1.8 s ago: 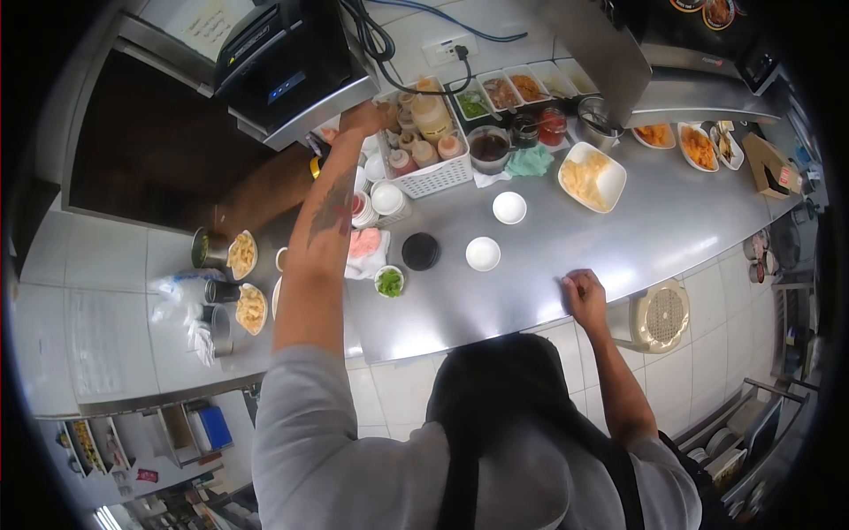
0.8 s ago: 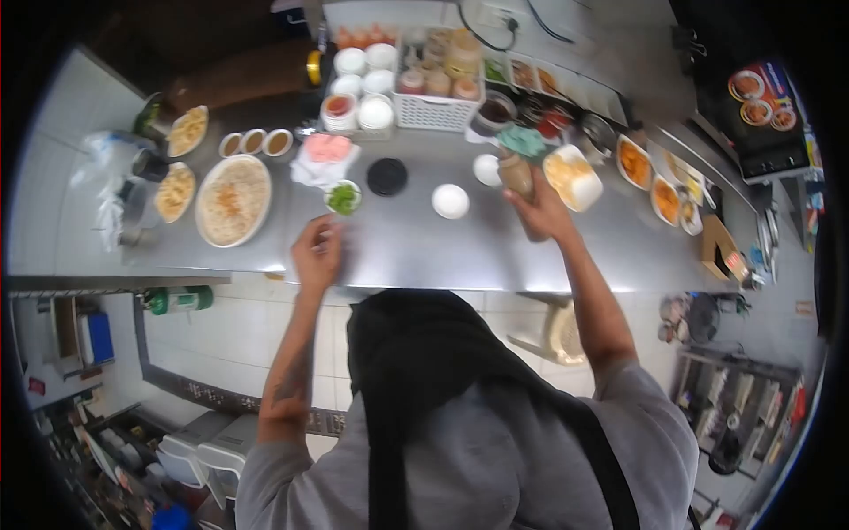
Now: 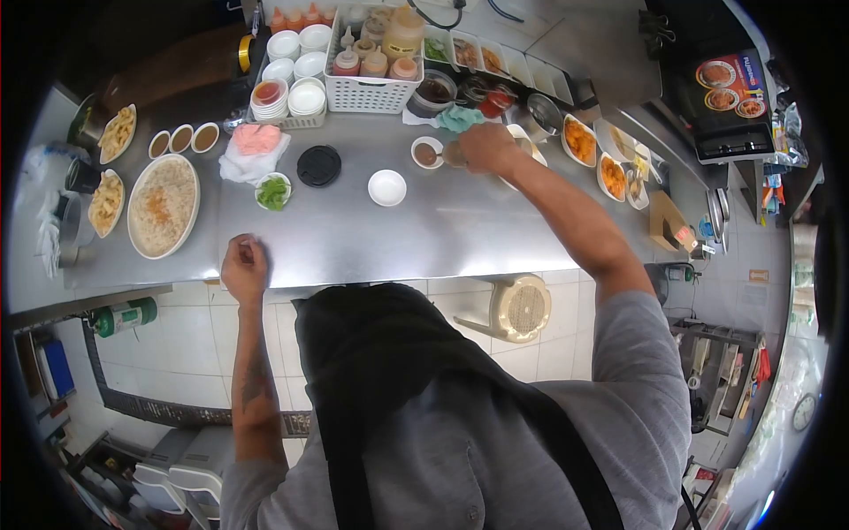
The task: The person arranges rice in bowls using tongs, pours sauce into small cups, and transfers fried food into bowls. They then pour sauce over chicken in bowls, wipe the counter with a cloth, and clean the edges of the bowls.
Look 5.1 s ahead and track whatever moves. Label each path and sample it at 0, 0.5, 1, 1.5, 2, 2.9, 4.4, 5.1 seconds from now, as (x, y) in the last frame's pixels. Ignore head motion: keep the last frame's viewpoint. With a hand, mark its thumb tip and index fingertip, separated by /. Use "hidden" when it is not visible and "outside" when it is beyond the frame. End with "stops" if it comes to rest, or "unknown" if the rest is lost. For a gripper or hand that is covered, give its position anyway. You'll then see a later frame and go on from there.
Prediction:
brown sauce squeeze bottle: (464, 154) (466, 160) (463, 190) (422, 194) (429, 187) (424, 200) hidden hidden
small white sauce cup: (426, 152) (426, 152) (426, 152) (426, 152) (426, 152) (426, 152) (426, 152) (307, 156)
small white sauce cup: (387, 188) (387, 188) (387, 188) (387, 188) (387, 188) (387, 188) (387, 188) (243, 184)
left hand: (254, 241)/(251, 237) (253, 241)/(250, 238) (255, 240)/(250, 235) (253, 242)/(246, 237) (255, 242)/(247, 236) (396, 229)/(378, 205) (393, 174)/(380, 134) (232, 212)/(214, 171)
right hand: (478, 163)/(475, 152) (474, 172)/(475, 160) (449, 193)/(463, 167) (433, 209)/(433, 188) (447, 191)/(445, 186) (414, 219)/(431, 186) (454, 218)/(469, 191) (302, 179)/(288, 139)

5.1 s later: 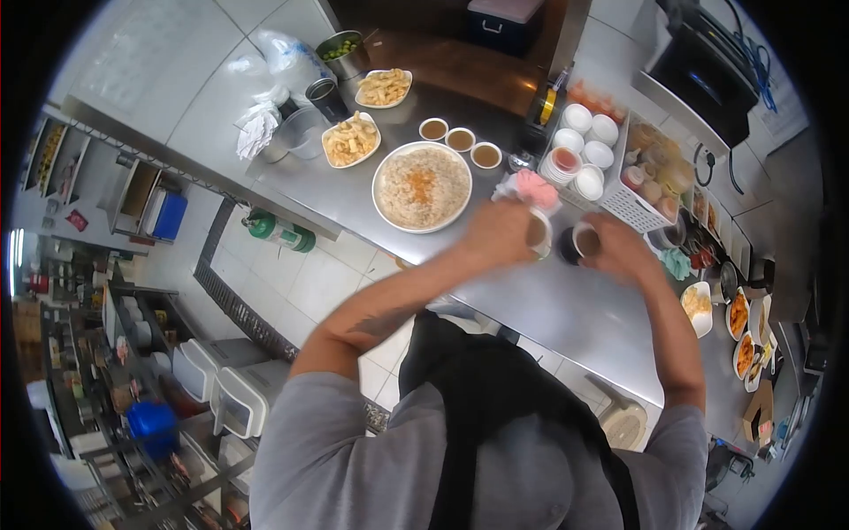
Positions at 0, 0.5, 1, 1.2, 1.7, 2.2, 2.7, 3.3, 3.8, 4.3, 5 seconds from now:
small white sauce cup: (586, 241) (486, 122) (495, 123) stops
small white sauce cup: (537, 233) (443, 102) (468, 112) stops
square white bowl of orange fried chicken: (738, 314) (738, 314) (738, 314) (738, 314) (738, 314) (738, 314) (738, 314) (722, 342) (598, 349) (587, 302) (587, 302)
square white bowl of orange fried chicken: (744, 355) (744, 355) (744, 355) (744, 355) (744, 355) (744, 355) (744, 355) (732, 379) (652, 368) (637, 331) (637, 331)
green cleaning cloth: (675, 264) (675, 264) (675, 264) (675, 264) (675, 264) (675, 264) (675, 264) (675, 264) (675, 264) (675, 264) (629, 268)
left hand: (529, 253)/(526, 209) (438, 109)/(436, 80) (465, 97)/(466, 71) (469, 70)/(469, 55) (598, 312)/(603, 301) (633, 376)/(634, 365) (732, 370)/(725, 366) (710, 347)/(708, 343) (573, 364)/(571, 353) (544, 314)/(542, 312) (571, 258)/(569, 258)
right hand: (589, 264)/(590, 224) (475, 125)/(486, 116) (486, 129)/(502, 114) (503, 246)/(521, 233) (656, 356)/(650, 364) (694, 343)/(688, 341) (733, 373)/(727, 374) (726, 399)/(720, 401) (656, 396)/(649, 395) (698, 324)/(695, 324) (636, 277)/(637, 264)

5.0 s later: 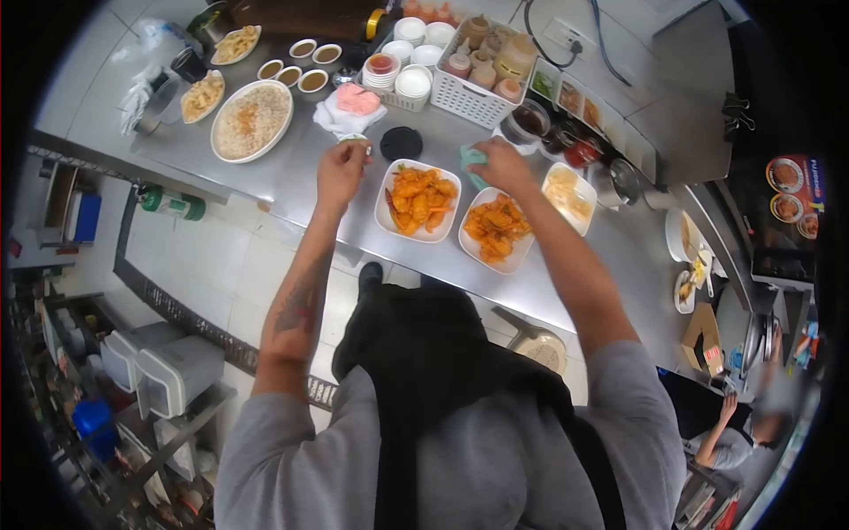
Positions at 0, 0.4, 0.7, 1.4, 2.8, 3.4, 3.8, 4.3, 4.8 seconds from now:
square white bowl of orange fried chicken: (418, 200) (418, 200) (403, 202) (373, 204) (368, 201) (362, 200) stops
green cleaning cloth: (474, 162) (543, 156) (564, 225) (403, 155) (463, 162) (445, 174) (422, 182) (429, 204) (471, 151)
left hand: (367, 145)/(372, 148) (381, 211)/(388, 207) (364, 194)/(372, 186) (334, 190)/(342, 179) (313, 186)/(318, 185) (326, 196)/(331, 192) (318, 203)/(322, 196) (318, 201)/(324, 194) (314, 198)/(323, 202)
right hand: (478, 167)/(481, 155) (566, 151)/(571, 136) (577, 178)/(580, 172) (406, 172)/(389, 167) (445, 152)/(459, 143) (418, 144)/(427, 135) (415, 180)/(407, 167) (407, 202)/(401, 198) (472, 154)/(480, 146)

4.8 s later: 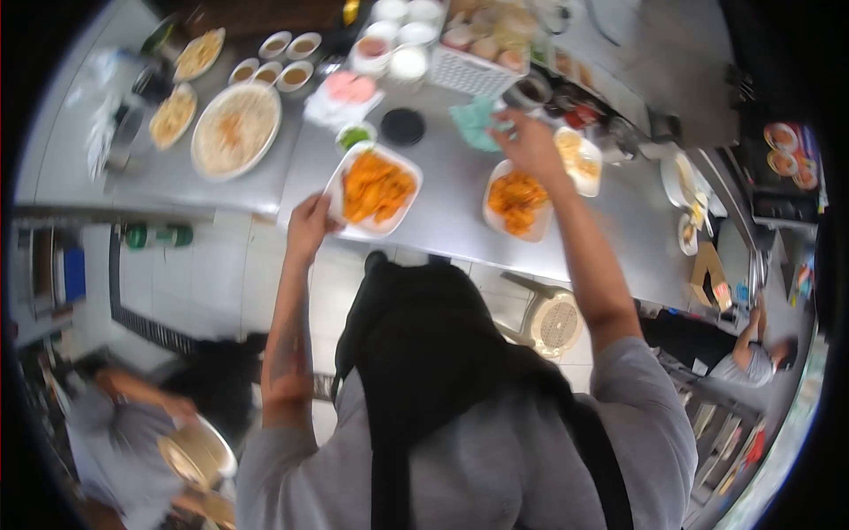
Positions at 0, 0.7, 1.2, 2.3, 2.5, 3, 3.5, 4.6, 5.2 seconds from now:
square white bowl of orange fried chicken: (374, 189) (457, 157) (535, 122) (540, 115) (445, 161) (307, 176) (308, 160) stops
square white bowl of orange fried chicken: (517, 201) (517, 201) (517, 201) (517, 201) (517, 201) (517, 201) (514, 200) (460, 194) (450, 192)
green cleaning cloth: (476, 125) (482, 123) (482, 123) (482, 123) (482, 123) (482, 123) (482, 123) (471, 160) (490, 150)
small metal sauce spoon: hidden (565, 103) (565, 103) hidden hidden (578, 99) (583, 103) hidden hidden
left hand: (327, 198)/(335, 200) (416, 171)/(416, 174) (505, 119)/(502, 121) (511, 118)/(515, 119) (402, 178)/(406, 175) (279, 207)/(289, 208) (485, 209)/(489, 202) (431, 164)/(432, 160) (417, 174)/(420, 170)
right hand: (492, 130)/(497, 121) (592, 85)/(593, 84) (599, 90)/(600, 89) (613, 91)/(612, 88) (589, 82)/(593, 83) (589, 100)/(593, 96) (596, 109)/(598, 104) (471, 157)/(469, 157) (503, 163)/(495, 144)

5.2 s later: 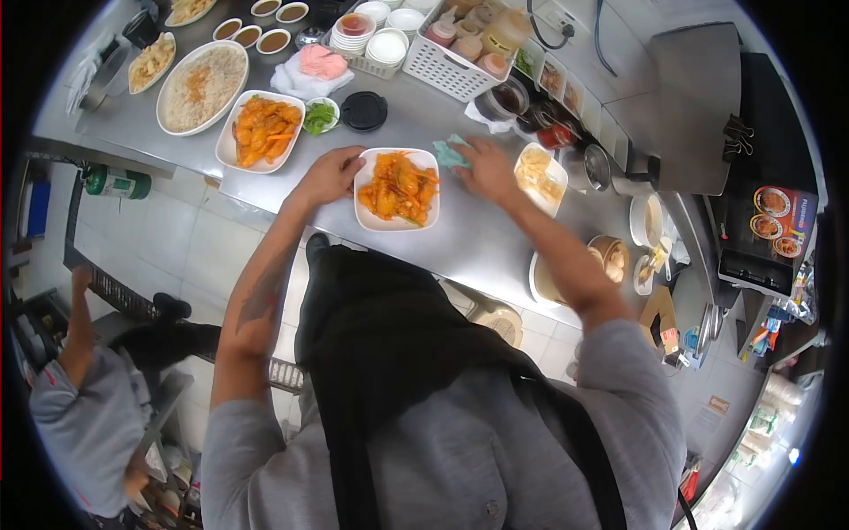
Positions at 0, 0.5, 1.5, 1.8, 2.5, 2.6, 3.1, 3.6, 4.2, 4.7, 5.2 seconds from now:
square white bowl of orange fried chicken: (397, 188) (393, 189) (385, 185) (383, 184) (379, 182) (380, 182) (364, 187) (358, 193) (369, 187) (351, 224) (376, 202)
green cleaning cloth: (451, 152) (413, 142) (444, 178) (430, 190) (457, 181) (459, 200) (462, 189) (439, 222) (472, 236) (417, 173) (525, 345)
left hand: (365, 163)/(370, 160) (363, 161)/(366, 157) (346, 169)/(351, 169) (343, 173)/(349, 174) (337, 177)/(343, 173) (338, 177)/(343, 172) (321, 186)/(325, 177) (316, 188)/(322, 182) (326, 188)/(333, 183) (306, 231)/(313, 221) (335, 205)/(338, 196)
right hand: (460, 168)/(456, 147) (424, 153)/(416, 147) (441, 160)/(437, 149) (429, 189)/(423, 179) (454, 206)/(463, 179) (456, 203)/(467, 179) (467, 181)/(472, 163) (453, 240)/(436, 220) (455, 250)/(497, 232) (389, 195)/(408, 164) (528, 337)/(538, 330)

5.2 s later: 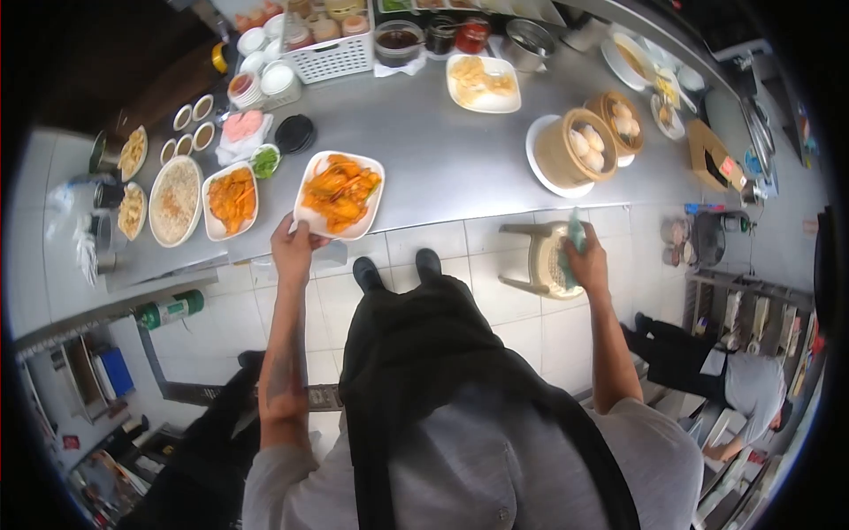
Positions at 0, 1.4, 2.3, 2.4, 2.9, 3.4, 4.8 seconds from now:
square white bowl of orange fried chicken: (340, 195) (377, 171) (374, 172) (376, 171) (382, 166) (369, 176) (347, 194)
green cleaning cloth: (573, 248) (380, 146) (442, 172) (423, 171) (427, 195) (441, 159) (461, 162)
left hand: (305, 217)/(308, 209) (304, 201)/(308, 192) (303, 205)/(309, 199) (304, 206)/(310, 200) (308, 208)/(312, 201) (306, 205)/(311, 201) (315, 345)/(315, 347)
right hand: (566, 237)/(575, 224) (378, 157)/(360, 159) (421, 170)/(409, 157) (394, 165)/(385, 157) (382, 184)/(381, 184) (428, 183)/(423, 164) (545, 49)/(547, 51)

